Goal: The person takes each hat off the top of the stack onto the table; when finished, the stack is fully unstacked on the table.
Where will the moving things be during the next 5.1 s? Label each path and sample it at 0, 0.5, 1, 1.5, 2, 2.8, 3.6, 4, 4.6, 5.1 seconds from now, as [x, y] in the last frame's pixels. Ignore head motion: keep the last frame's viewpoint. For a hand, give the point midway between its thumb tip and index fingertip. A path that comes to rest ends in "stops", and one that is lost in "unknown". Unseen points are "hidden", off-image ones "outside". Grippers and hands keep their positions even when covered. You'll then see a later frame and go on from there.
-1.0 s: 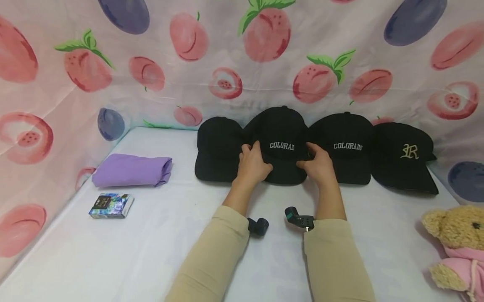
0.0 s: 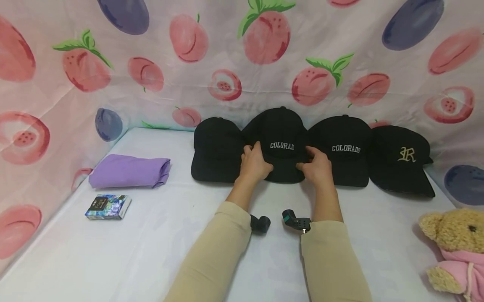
left hand: [265, 152] [267, 151] [269, 152] [270, 153] [272, 155] [272, 150] [268, 141] [255, 137] [230, 133] [209, 134]
right hand: [303, 155] [306, 155] [307, 155] [308, 155] [306, 154] [307, 145] [293, 141] [289, 136] [277, 136] [264, 137]

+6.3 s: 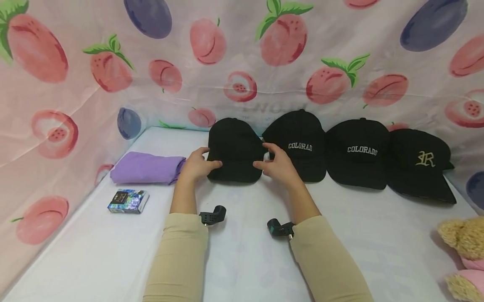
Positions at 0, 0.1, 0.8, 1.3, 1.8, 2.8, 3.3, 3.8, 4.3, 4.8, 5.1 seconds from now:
plain black cap: [234, 149] [234, 149] [234, 150] [232, 150] [231, 149] [228, 143] [231, 142] [237, 142] stops
left hand: [216, 155] [216, 155] [215, 157] [214, 158] [213, 156] [212, 149] [213, 148] [221, 145] unknown
right hand: [260, 153] [260, 153] [259, 156] [256, 157] [256, 156] [251, 150] [253, 151] [260, 150] stops

